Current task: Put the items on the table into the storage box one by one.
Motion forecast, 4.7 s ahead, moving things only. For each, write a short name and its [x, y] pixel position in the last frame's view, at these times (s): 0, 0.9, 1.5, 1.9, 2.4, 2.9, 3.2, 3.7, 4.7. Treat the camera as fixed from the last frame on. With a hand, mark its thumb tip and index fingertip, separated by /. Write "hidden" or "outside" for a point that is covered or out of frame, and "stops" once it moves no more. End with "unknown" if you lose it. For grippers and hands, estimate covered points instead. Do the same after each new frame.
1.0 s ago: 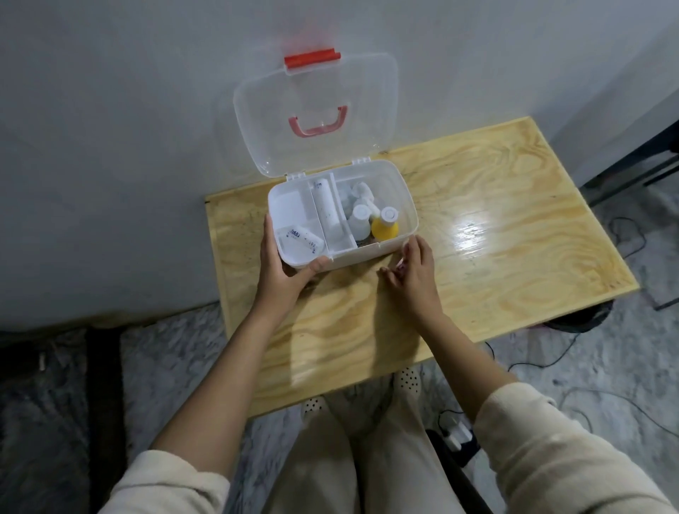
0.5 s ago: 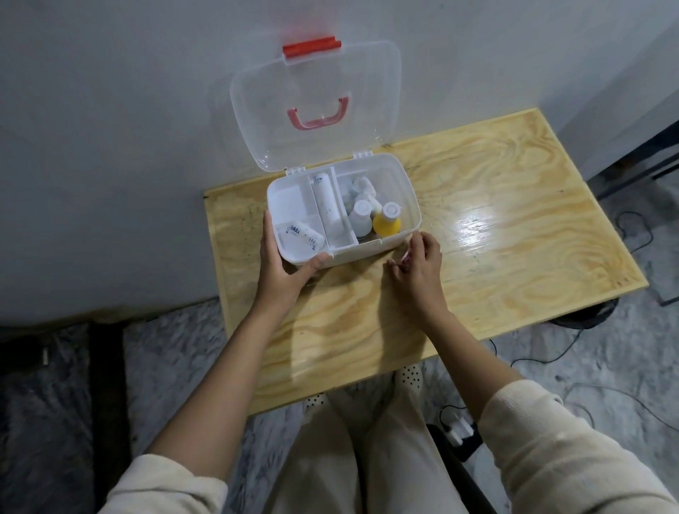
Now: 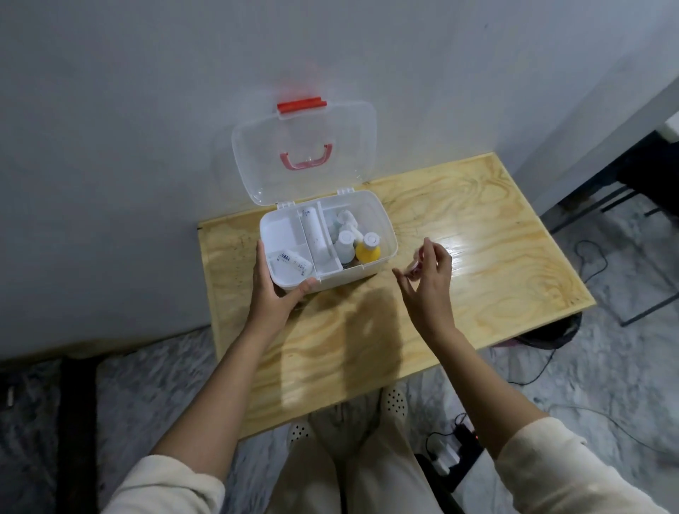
small red tape roll: [413, 270] [283, 231] [275, 226] [274, 218] stops
small red tape roll: [418, 262] [341, 241] [287, 227] [295, 218] [290, 229] [292, 227] [290, 227] [289, 229] [296, 218]
left hand: [314, 281]/[261, 240] [319, 276]/[271, 228] [316, 277]/[277, 233] [320, 275]/[271, 229] [320, 272]/[270, 236] [317, 274]/[279, 234] stops
right hand: [400, 271]/[424, 236] [273, 248]/[269, 208] [276, 243]/[272, 218] [278, 233]/[284, 210] [288, 245]/[284, 227] [294, 231]/[296, 225] [293, 231]/[287, 220] [289, 232]/[288, 223] [306, 177]/[302, 164]

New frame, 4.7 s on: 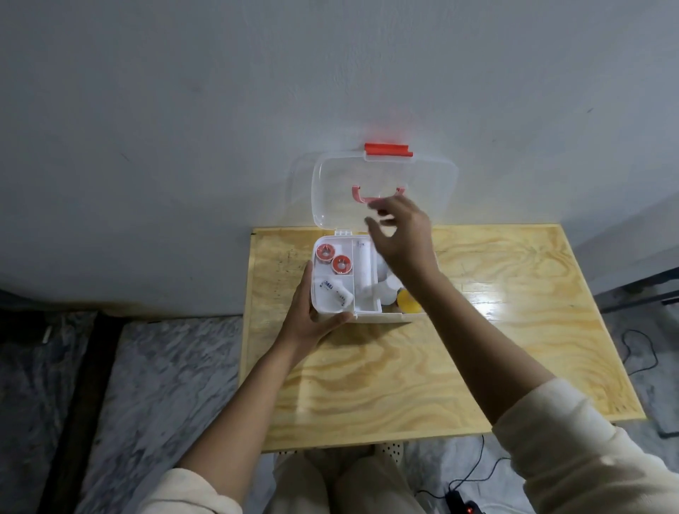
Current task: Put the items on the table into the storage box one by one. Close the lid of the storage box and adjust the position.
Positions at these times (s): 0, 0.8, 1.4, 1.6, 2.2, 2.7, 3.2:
clear plastic storage box with red handle: [373, 279] [378, 277] [382, 265] [381, 261] [385, 262] [383, 260] [390, 257]
left hand: [358, 313]/[326, 258] [361, 314]/[322, 255] [360, 299]/[323, 254] [362, 296]/[323, 251] [361, 280]/[320, 249] [357, 282]/[324, 250] [370, 273]/[333, 242]
right hand: [371, 217]/[370, 204] [423, 241]/[431, 222] [414, 295]/[427, 272] [414, 292]/[425, 269] [409, 309]/[411, 295] [390, 296]/[399, 260] [418, 272]/[452, 235]

